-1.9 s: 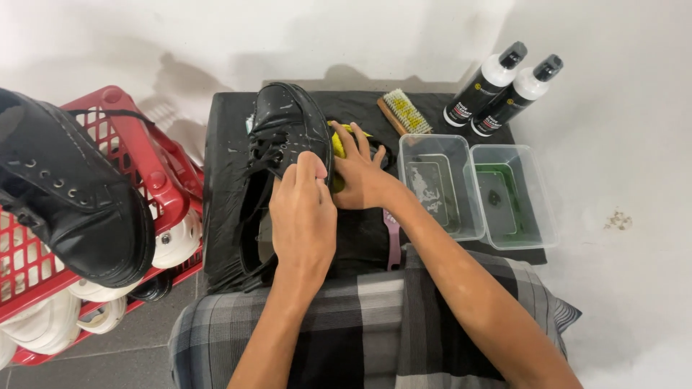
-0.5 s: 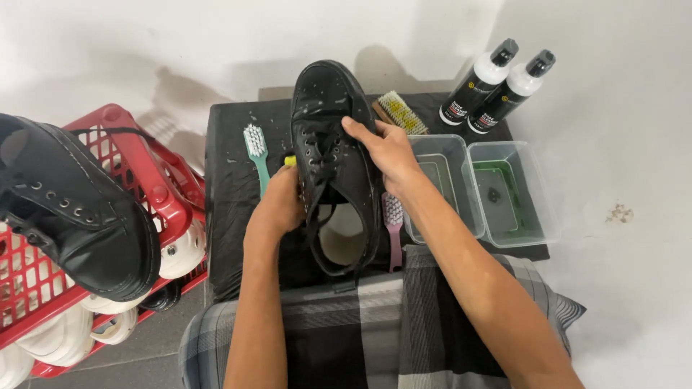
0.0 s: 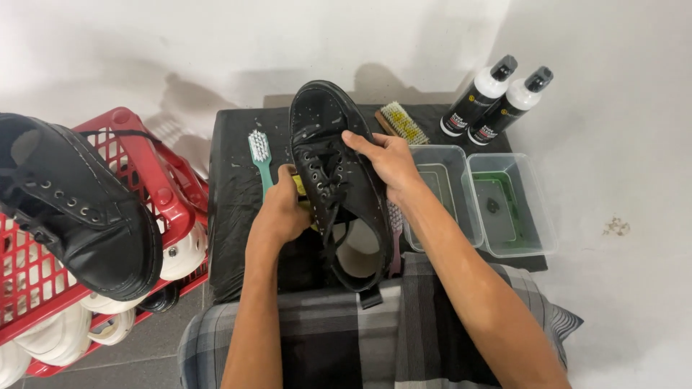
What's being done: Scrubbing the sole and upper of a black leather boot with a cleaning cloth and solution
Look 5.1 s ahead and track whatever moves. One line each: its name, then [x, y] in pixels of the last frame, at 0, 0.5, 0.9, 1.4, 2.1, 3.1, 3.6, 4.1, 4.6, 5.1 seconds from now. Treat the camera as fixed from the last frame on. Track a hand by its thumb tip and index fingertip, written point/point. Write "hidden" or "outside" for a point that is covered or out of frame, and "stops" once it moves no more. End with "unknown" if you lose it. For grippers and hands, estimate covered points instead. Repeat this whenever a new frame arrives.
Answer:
black leather boot: [339, 184] [343, 185] [355, 174] [362, 167] [338, 204] [340, 169] [334, 174] [333, 166] [337, 159] [313, 147]
yellow and grey cleaning cloth: [299, 189] [290, 206] [288, 177] [247, 158] [337, 135] [361, 115] [350, 116] [370, 105] [401, 101] [356, 202]
left hand: [303, 216]/[295, 172] [287, 194]/[286, 199] [249, 150]/[277, 151] [198, 150]/[236, 131] [349, 123]/[334, 114] [344, 216]/[288, 150] [345, 210]/[286, 145] [324, 201]/[296, 125] [309, 206]/[299, 120] [293, 201]/[290, 139]
right hand: [341, 134]/[349, 141] [344, 133]/[346, 141] [363, 120]/[356, 130] [379, 109]/[363, 117] [346, 133]/[341, 146] [379, 116]/[356, 124] [323, 146]/[341, 102] [365, 135]/[364, 76] [393, 107]/[396, 55] [334, 200]/[334, 206]

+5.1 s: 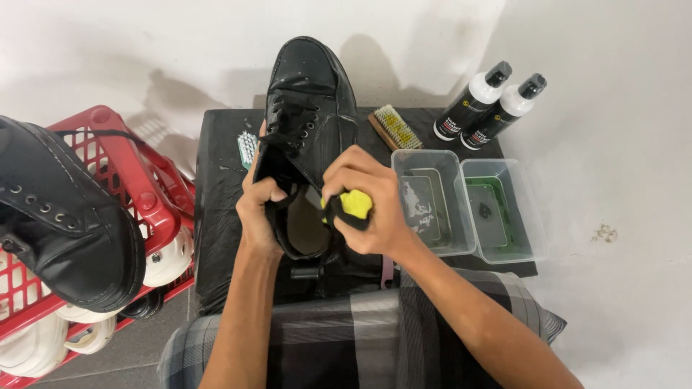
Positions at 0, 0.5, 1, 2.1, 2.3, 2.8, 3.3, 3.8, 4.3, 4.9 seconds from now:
black leather boot: [307, 149] [315, 147] [248, 152] [308, 176] [310, 179] [304, 161] [313, 167] [299, 157] [304, 161] [298, 162]
yellow and grey cleaning cloth: [351, 207] [400, 130] [320, 187] [388, 92] [353, 133] [376, 137] [360, 134] [376, 152] [345, 150] [339, 161]
left hand: [286, 205]/[283, 140] [282, 191]/[279, 122] [227, 209]/[200, 128] [280, 216]/[276, 130] [288, 217]/[275, 136] [283, 207]/[274, 126] [294, 203]/[306, 148] [269, 205]/[288, 188] [276, 212]/[289, 181] [275, 202]/[294, 185]
right hand: [329, 205]/[330, 211] [379, 108]/[399, 117] [304, 240]/[304, 186] [407, 66]/[406, 57] [329, 132]/[342, 112] [376, 110]/[384, 120] [342, 119]/[346, 116] [405, 119]/[374, 123] [324, 159]/[336, 116] [316, 147]/[339, 155]

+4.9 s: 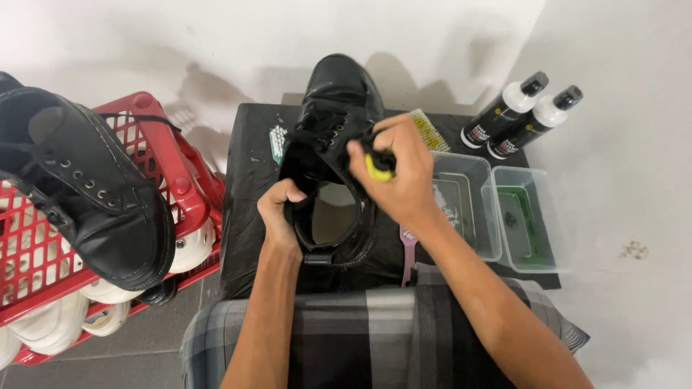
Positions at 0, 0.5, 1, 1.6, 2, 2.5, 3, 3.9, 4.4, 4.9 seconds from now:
black leather boot: [330, 160] [331, 155] [328, 155] [316, 156] [298, 159] [309, 158] [297, 148] [287, 138] [324, 154] [308, 150]
yellow and grey cleaning cloth: [377, 160] [366, 220] [414, 157] [374, 224] [322, 291] [361, 167] [338, 295] [293, 355] [405, 119] [333, 194]
left hand: [305, 197]/[324, 183] [307, 194]/[314, 173] [290, 194]/[299, 187] [283, 187]/[280, 195] [264, 182]/[252, 192] [280, 178]/[288, 177] [254, 184]/[254, 187] [246, 184]/[242, 197] [280, 200]/[278, 205] [287, 193]/[287, 164]
right hand: [356, 145]/[378, 154] [339, 202]/[363, 216] [465, 95]/[411, 124] [350, 214]/[368, 219] [298, 290]/[323, 287] [348, 169]/[337, 149] [295, 304]/[300, 292] [279, 371]/[269, 337] [361, 135]/[441, 79] [309, 205]/[318, 181]

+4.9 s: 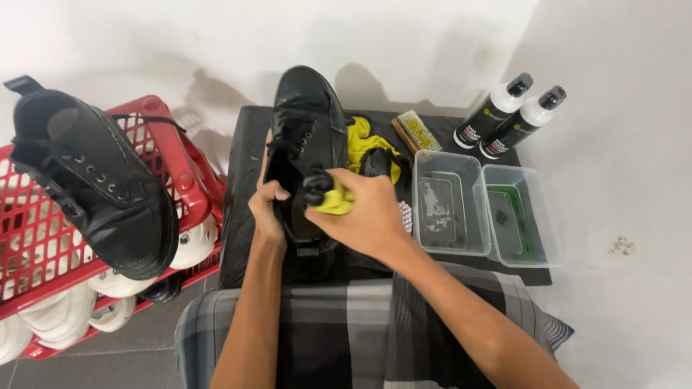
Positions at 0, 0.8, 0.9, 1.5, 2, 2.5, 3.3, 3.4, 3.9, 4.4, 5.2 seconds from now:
black leather boot: [307, 155] [329, 164] [329, 164] [310, 149] [342, 158] [326, 148] [343, 173] [339, 177] [311, 160] [331, 165] [327, 169]
yellow and grey cleaning cloth: [329, 193] [359, 160] [363, 160] [378, 193] [366, 211] [418, 160] [390, 151] [388, 173] [380, 265] [360, 93] [353, 97]
left hand: [287, 195]/[287, 168] [308, 211]/[325, 181] [305, 209]/[321, 178] [273, 207]/[266, 216] [313, 208]/[322, 194] [305, 198]/[315, 157] [321, 217]/[308, 134] [319, 215]/[306, 136] [295, 198]/[273, 134] [331, 198]/[269, 131] [326, 216]/[278, 142]
right hand: [306, 204]/[314, 181] [335, 168]/[352, 118] [344, 162]/[355, 124] [367, 195]/[366, 172] [343, 203]/[335, 193] [410, 141]/[404, 129] [375, 136]/[375, 131] [369, 160]/[367, 162] [359, 262]/[355, 250] [345, 60]/[360, 68] [335, 88]/[346, 75]

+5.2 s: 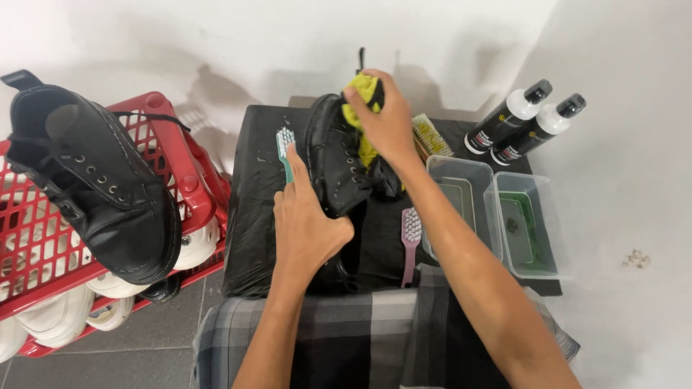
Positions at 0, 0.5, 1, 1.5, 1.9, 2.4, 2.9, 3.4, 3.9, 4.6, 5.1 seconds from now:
black leather boot: [337, 175] [342, 175] [341, 175] [352, 186] [350, 186] [363, 194] [358, 193] [357, 180] [360, 173] [356, 182] [356, 180]
yellow and grey cleaning cloth: [364, 99] [384, 106] [371, 73] [323, 143] [335, 107] [358, 147] [359, 178] [336, 192] [336, 215] [419, 175] [360, 191]
left hand: [335, 223]/[287, 145] [335, 225]/[310, 141] [347, 227]/[356, 153] [343, 225]/[357, 162] [345, 227]/[357, 155] [383, 253]/[310, 210] [372, 260]/[311, 212] [368, 271]/[306, 225] [372, 270]/[311, 225] [371, 264]/[305, 219] [377, 263]/[308, 220]
right hand: [347, 90]/[358, 76] [371, 91]/[393, 84] [358, 72]/[362, 61] [332, 159]/[312, 135] [333, 123]/[328, 93] [351, 156]/[348, 128] [372, 179]/[352, 164] [364, 207]/[331, 177] [364, 215]/[336, 198] [403, 188]/[405, 151] [379, 190]/[355, 173]

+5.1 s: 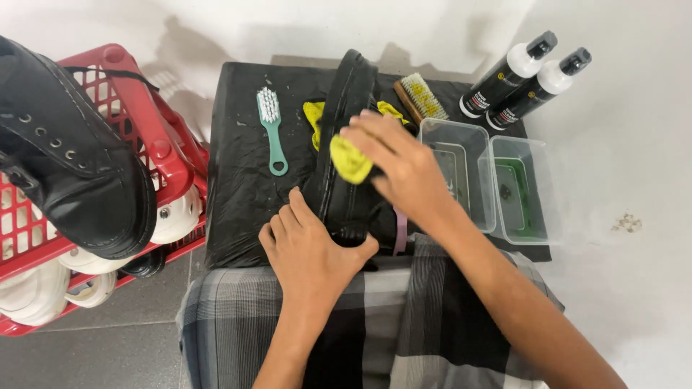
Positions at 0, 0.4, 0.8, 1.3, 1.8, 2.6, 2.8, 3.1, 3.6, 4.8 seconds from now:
black leather boot: [346, 146] [351, 140] [347, 148] [341, 165] [338, 156] [344, 139] [345, 156] [343, 164] [339, 145] [327, 122]
yellow and grey cleaning cloth: [351, 158] [338, 226] [411, 57] [337, 135] [352, 87] [342, 193] [367, 68] [354, 118] [368, 164] [324, 152]
left hand: [370, 235]/[295, 190] [361, 239]/[291, 196] [359, 230]/[284, 191] [359, 231]/[285, 192] [351, 231]/[281, 192] [366, 237]/[286, 189] [362, 232]/[284, 187] [363, 229]/[284, 184] [361, 229]/[279, 179] [336, 218]/[277, 176]
right hand: [372, 157]/[345, 137] [352, 229]/[316, 211] [423, 29]/[414, 6] [319, 131]/[333, 130] [380, 47]/[359, 57] [327, 200]/[327, 186] [349, 77]/[355, 53] [343, 136]/[342, 119] [373, 190]/[352, 169] [309, 171]/[308, 152]

